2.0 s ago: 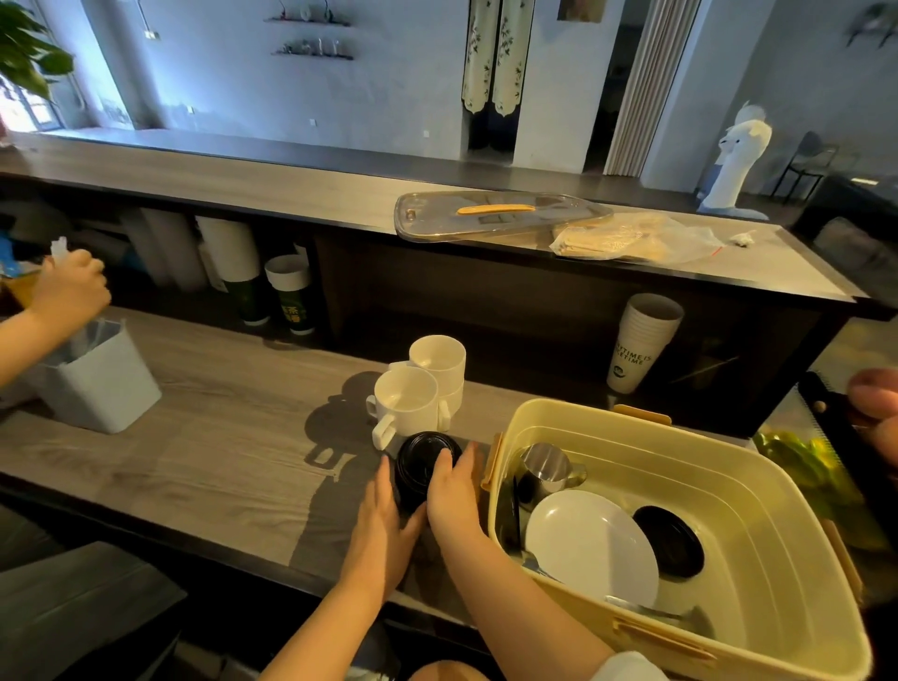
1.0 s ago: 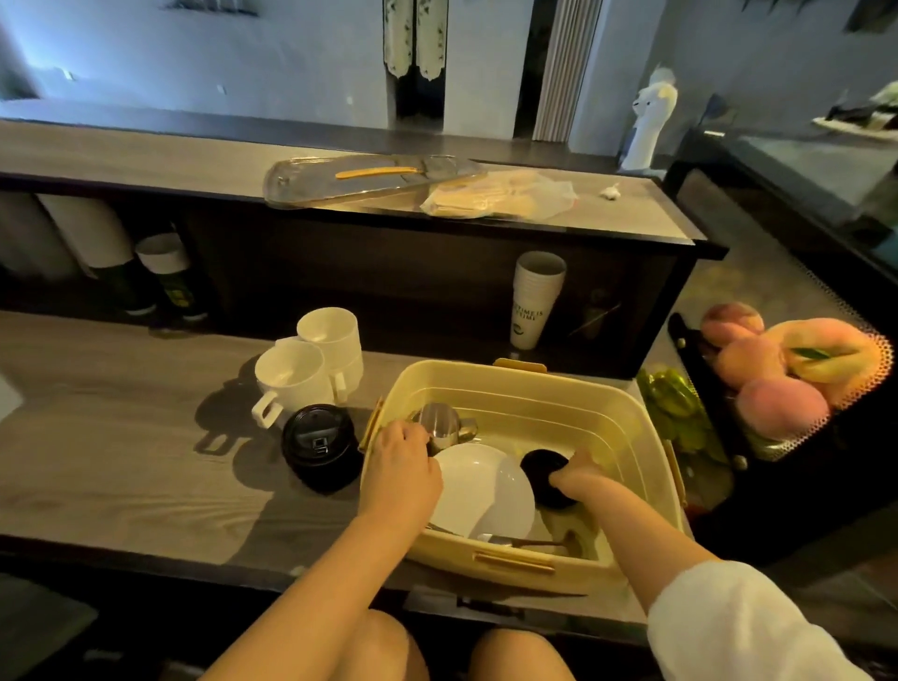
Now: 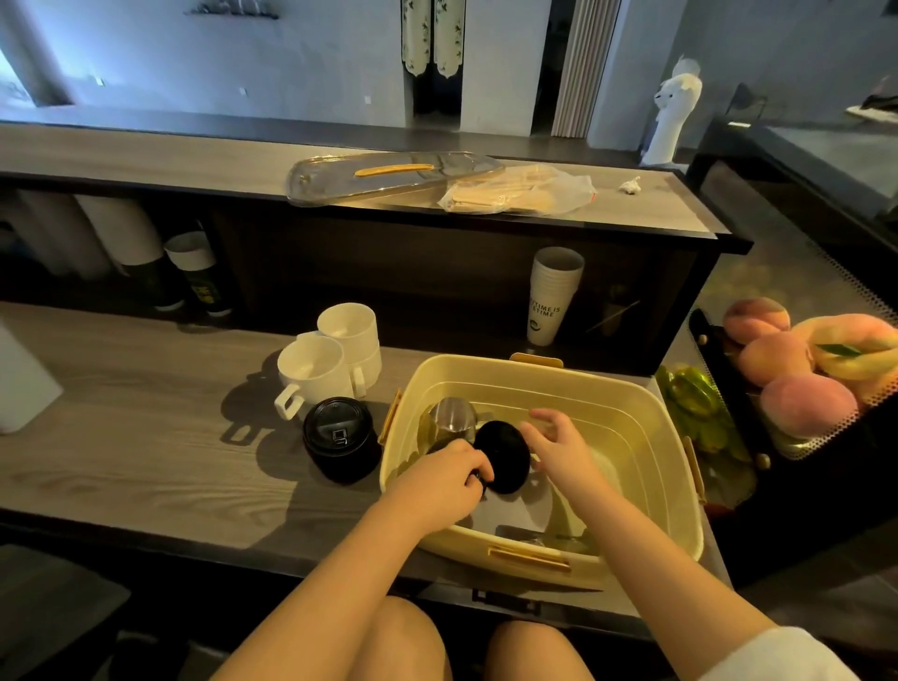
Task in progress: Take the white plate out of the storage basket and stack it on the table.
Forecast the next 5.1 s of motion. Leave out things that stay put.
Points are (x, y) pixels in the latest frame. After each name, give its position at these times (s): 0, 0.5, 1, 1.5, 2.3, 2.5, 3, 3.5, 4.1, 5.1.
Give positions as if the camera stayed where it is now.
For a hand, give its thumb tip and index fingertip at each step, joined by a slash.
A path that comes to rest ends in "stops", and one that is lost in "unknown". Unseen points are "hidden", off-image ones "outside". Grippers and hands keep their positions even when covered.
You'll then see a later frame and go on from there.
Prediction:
black cup lid: (502, 455) (487, 488) (486, 496) (482, 494) (485, 466) (484, 457) (481, 446) (464, 417) (330, 399) (342, 419)
black cup lid: (456, 452) (474, 507) (479, 507) (476, 507) (483, 479) (483, 471) (481, 461) (464, 431) hidden hidden
left hand: (478, 472)/(497, 473) (441, 433)/(458, 444) (456, 474)/(469, 452) (461, 468)/(462, 452) (465, 446)/(455, 434) (462, 441)/(452, 423) (459, 424)/(450, 412) (442, 401)/(434, 381) (296, 393)/(289, 379) (310, 413)/(296, 392)
right hand: (519, 421)/(526, 407) (476, 452)/(474, 470) (509, 460)/(513, 443) (492, 485)/(503, 450) (502, 448)/(509, 411) (501, 436)/(511, 403) (500, 428)/(503, 425) (491, 418)/(491, 388) (355, 394)/(348, 387) (413, 355)/(407, 325)

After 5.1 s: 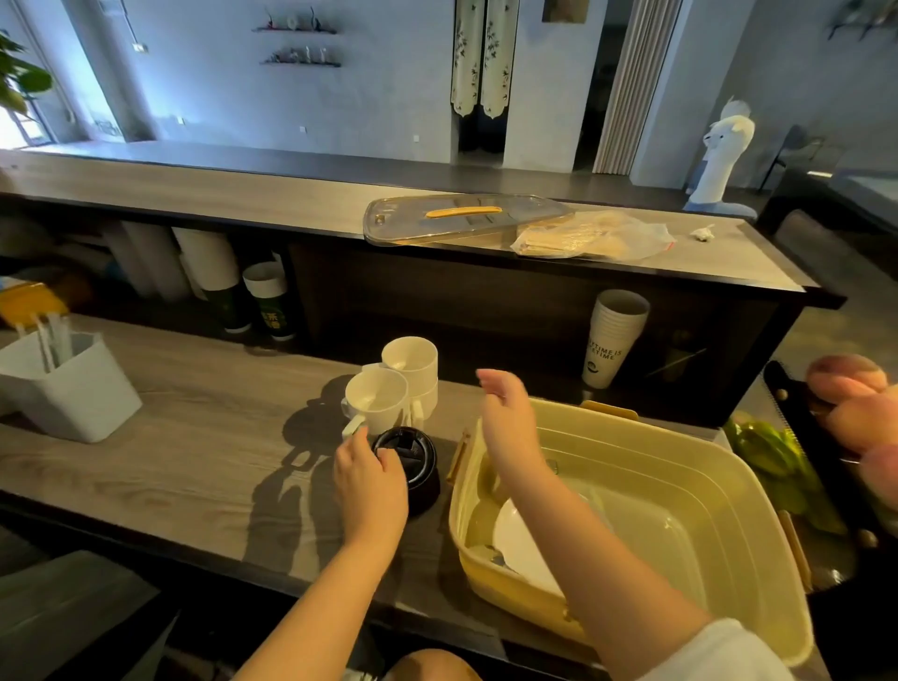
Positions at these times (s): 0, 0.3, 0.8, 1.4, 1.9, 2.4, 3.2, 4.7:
stack of white plates: (526, 542) (526, 542) (585, 543) (587, 528) (587, 490) (586, 425) (587, 387) (554, 501)
yellow storage basket: (629, 531) (629, 531) (629, 531) (629, 531) (614, 497) (607, 449) (605, 429) (600, 412)
left hand: (380, 447)/(365, 424) (525, 478)/(543, 464) (523, 510)/(506, 508) (519, 509)/(508, 504) (524, 495)/(514, 480) (526, 430)/(531, 427) (534, 382)/(546, 381) (488, 485)/(489, 470)
right hand: (484, 396)/(478, 366) (580, 474)/(576, 466) (594, 521)/(621, 519) (615, 510)/(624, 497) (623, 485)/(636, 462) (619, 436)/(612, 411) (625, 402)/(623, 392) (605, 506)/(597, 477)

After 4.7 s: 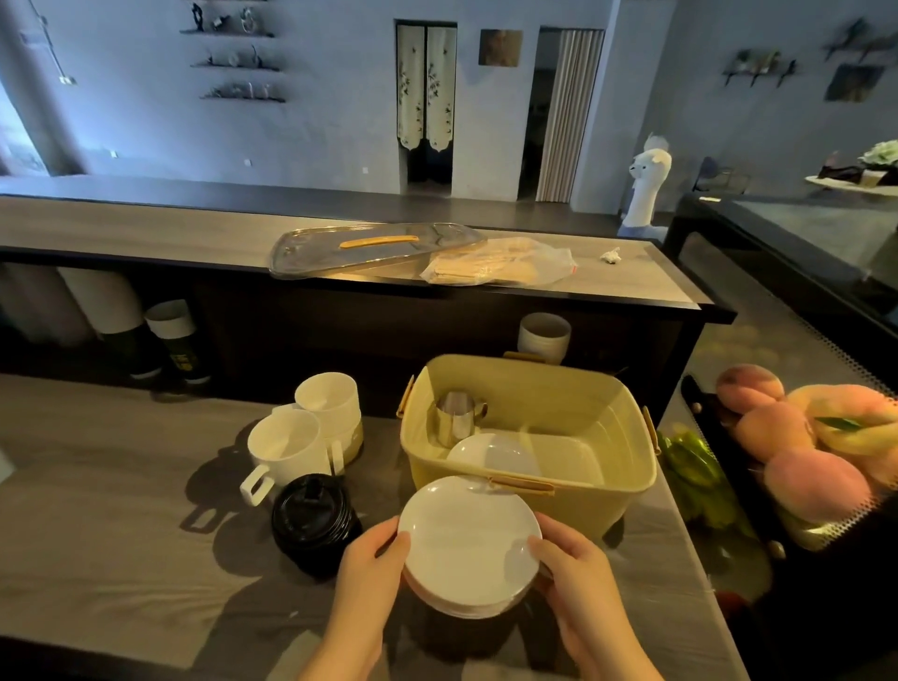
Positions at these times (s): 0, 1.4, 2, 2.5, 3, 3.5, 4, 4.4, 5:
stack of white plates: (470, 545) (439, 582) (439, 582) (439, 582) (439, 582) (439, 582) (439, 582) (441, 601) (419, 595)
white plate: (494, 456) (494, 456) (494, 451) (504, 427) (487, 389) (445, 517) (447, 559) (441, 558) (418, 550)
left hand: (403, 532)/(407, 514) (470, 413)/(476, 410) (452, 453)/(446, 446) (456, 422)/(459, 426) (427, 381)/(435, 367) (380, 523)/(390, 517) (411, 563)/(398, 540) (421, 559)/(380, 527) (387, 555)/(361, 531)
right hand: (524, 544)/(514, 514) (532, 427)/(526, 419) (536, 465)/(534, 466) (548, 434)/(545, 420) (543, 389)/(530, 386) (507, 501)/(500, 492) (507, 562)/(503, 544) (485, 575)/(481, 549) (445, 599)/(478, 541)

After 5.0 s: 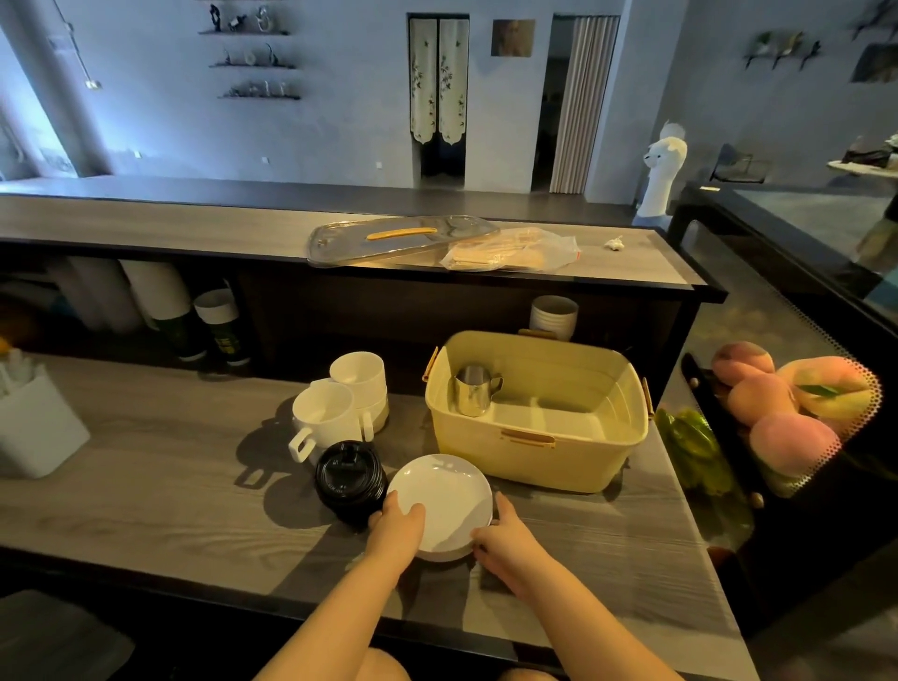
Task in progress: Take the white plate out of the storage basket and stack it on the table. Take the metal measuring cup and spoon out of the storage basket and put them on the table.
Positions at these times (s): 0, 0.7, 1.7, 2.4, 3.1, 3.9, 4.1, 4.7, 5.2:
metal measuring cup: (473, 389) (473, 389) (480, 402) (512, 364) (517, 518) stops
bunch of metal spoons: hidden hidden (517, 453) (514, 440) (517, 425) (588, 524) (591, 584) (613, 578) (591, 573)
left hand: (414, 504)/(390, 487) (470, 392)/(471, 369) (486, 398)/(475, 365) (530, 366)/(505, 302) (539, 531)/(504, 469) (508, 562)/(510, 532) (517, 596)/(523, 555) (552, 628)/(572, 593) (543, 628)/(556, 588)
right hand: (464, 539)/(492, 497) (536, 399)/(519, 386) (530, 465)/(523, 471) (515, 455)/(512, 460) (513, 434)/(520, 436) (635, 556)/(633, 564) (636, 597)/(625, 587) (610, 548)/(604, 549) (553, 553)/(544, 533)

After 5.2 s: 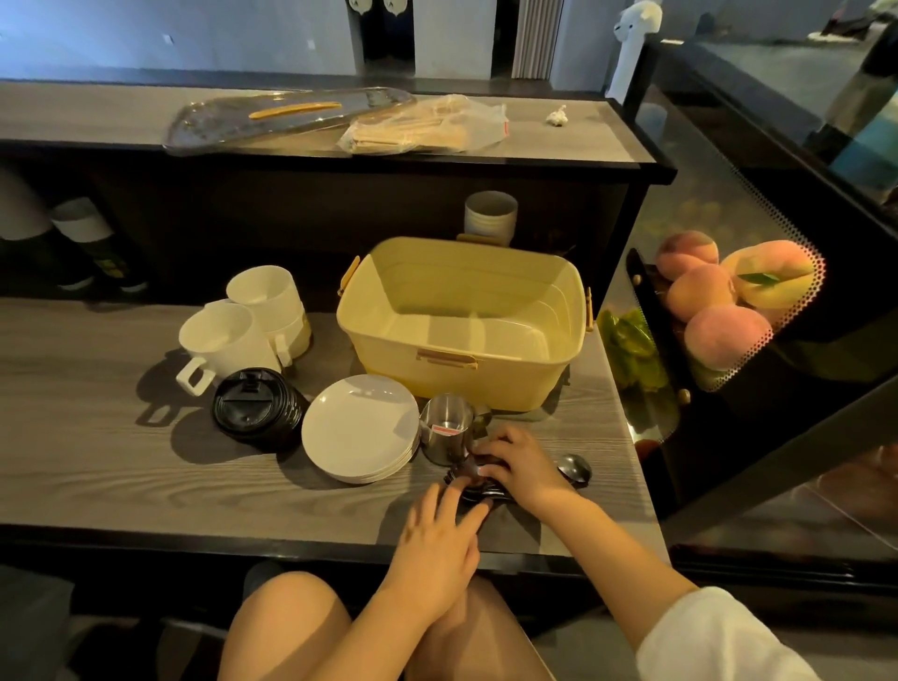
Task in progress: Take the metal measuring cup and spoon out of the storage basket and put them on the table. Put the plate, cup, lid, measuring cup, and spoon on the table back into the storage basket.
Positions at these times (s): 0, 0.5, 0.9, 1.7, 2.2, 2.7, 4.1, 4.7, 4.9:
white plate: (361, 425) (361, 425) (361, 425) (361, 425) (357, 427) (356, 388) (411, 322) stops
left hand: (469, 534)/(484, 496) (469, 531)/(483, 497) (429, 507)/(441, 483) (326, 455)/(316, 440) (322, 462)/(309, 443) (324, 430)/(294, 407) (390, 342)/(397, 319) (351, 476)/(334, 473) (349, 481)/(341, 472)
right hand: (484, 463)/(476, 444) (504, 491)/(490, 445) (510, 483)/(494, 442) (388, 455)/(392, 434) (388, 455)/(397, 432) (410, 415)/(420, 374) (426, 298)/(407, 289) (386, 475)/(386, 470) (385, 463)/(383, 463)

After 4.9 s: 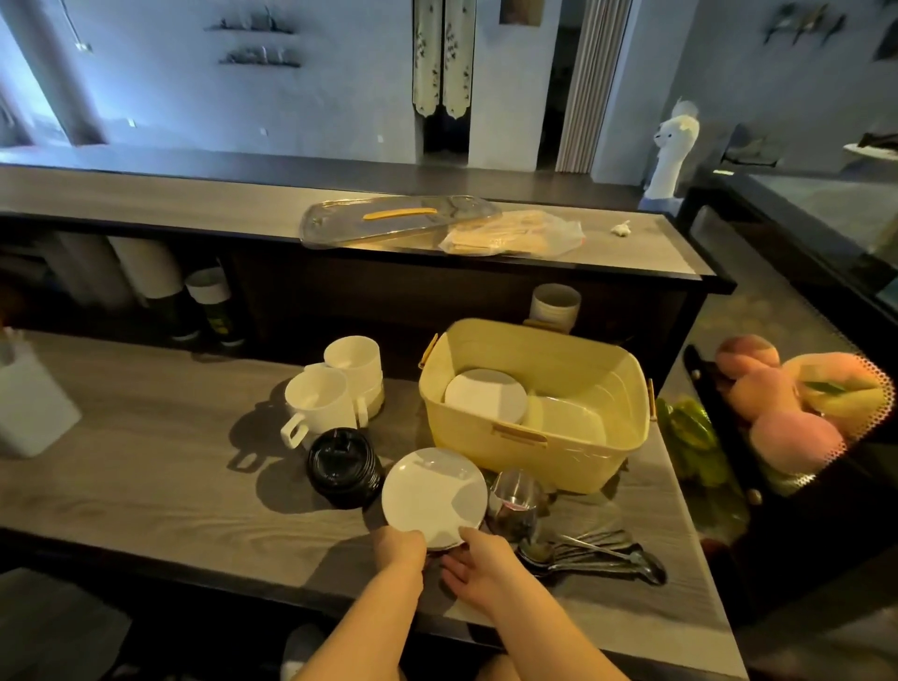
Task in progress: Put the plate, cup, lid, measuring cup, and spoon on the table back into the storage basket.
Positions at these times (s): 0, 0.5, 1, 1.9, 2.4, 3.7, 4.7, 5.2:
stack of white plates: (434, 497) (428, 494) (449, 414) (494, 387) (487, 387) (477, 385) stops
white mug: (319, 397) (319, 397) (319, 397) (319, 397) (319, 397) (323, 395) (566, 389) (567, 411)
left hand: (415, 547)/(405, 537) (404, 540)/(390, 518) (426, 461)/(402, 432) (476, 410)/(475, 413) (464, 385)/(459, 394) (283, 415)/(296, 429) (528, 368)/(530, 385) (524, 405)/(518, 376)
right hand: (452, 533)/(449, 532) (451, 557)/(441, 548) (478, 466)/(467, 472) (514, 401)/(511, 416) (507, 410)/(510, 424) (361, 409)/(350, 391) (551, 413)/(580, 351) (548, 421)/(585, 390)

